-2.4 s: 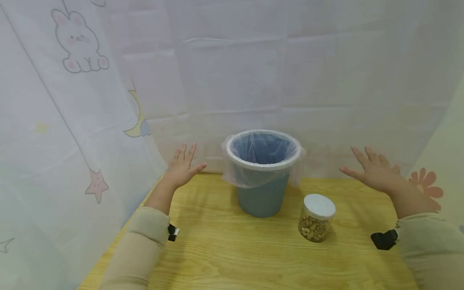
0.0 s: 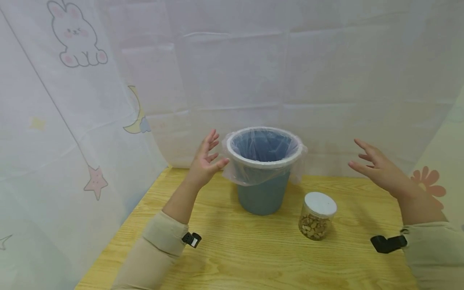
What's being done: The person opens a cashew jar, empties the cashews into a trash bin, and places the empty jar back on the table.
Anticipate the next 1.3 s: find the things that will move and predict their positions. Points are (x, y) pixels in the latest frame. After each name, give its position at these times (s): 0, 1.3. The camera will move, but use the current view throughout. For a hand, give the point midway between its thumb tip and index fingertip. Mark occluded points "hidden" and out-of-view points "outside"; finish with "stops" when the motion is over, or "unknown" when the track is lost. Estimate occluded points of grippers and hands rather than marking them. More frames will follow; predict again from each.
left hand: (226, 144) (261, 151)

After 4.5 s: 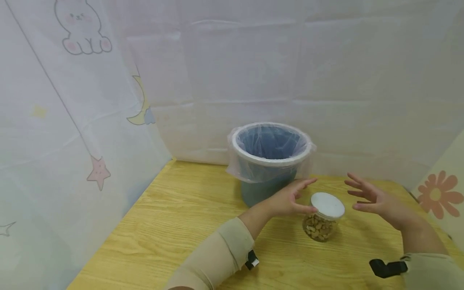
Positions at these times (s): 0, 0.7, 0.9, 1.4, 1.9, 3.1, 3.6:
left hand: (323, 195) (323, 198) (325, 199) (327, 202) (325, 203) (326, 205) (326, 207)
right hand: (358, 190) (351, 199) (349, 200) (344, 202) (343, 205) (335, 213) (335, 212)

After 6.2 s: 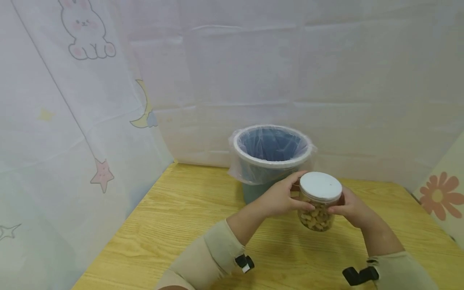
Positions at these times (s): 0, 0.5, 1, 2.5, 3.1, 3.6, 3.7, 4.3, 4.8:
clear cashew jar with white lid: (318, 201) (312, 198) (303, 194) (290, 186) (290, 186) (292, 188) stops
left hand: (319, 190) (312, 186) (303, 181) (294, 173) (294, 171) (291, 170) (292, 171) (295, 175) (294, 176)

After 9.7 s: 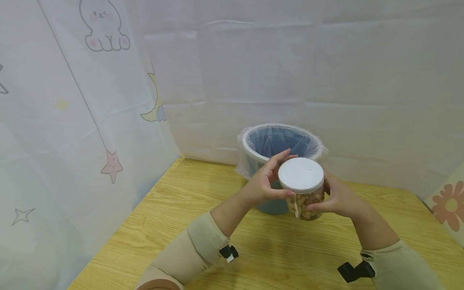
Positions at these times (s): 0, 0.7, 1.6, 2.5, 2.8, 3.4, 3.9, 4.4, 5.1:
left hand: (296, 172) (303, 179) (302, 172) (299, 166) (297, 168) (297, 172) (302, 174) (304, 174) (297, 171)

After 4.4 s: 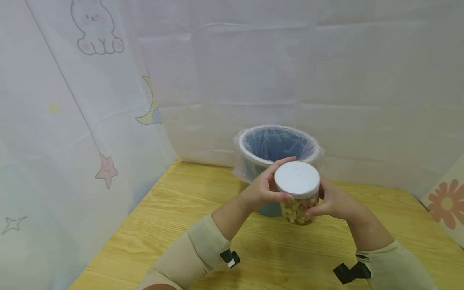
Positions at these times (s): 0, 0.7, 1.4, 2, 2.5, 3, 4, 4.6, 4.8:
left hand: (300, 176) (294, 172) (291, 176) (296, 179) (295, 177) (294, 172) (291, 171) (296, 176) (297, 175)

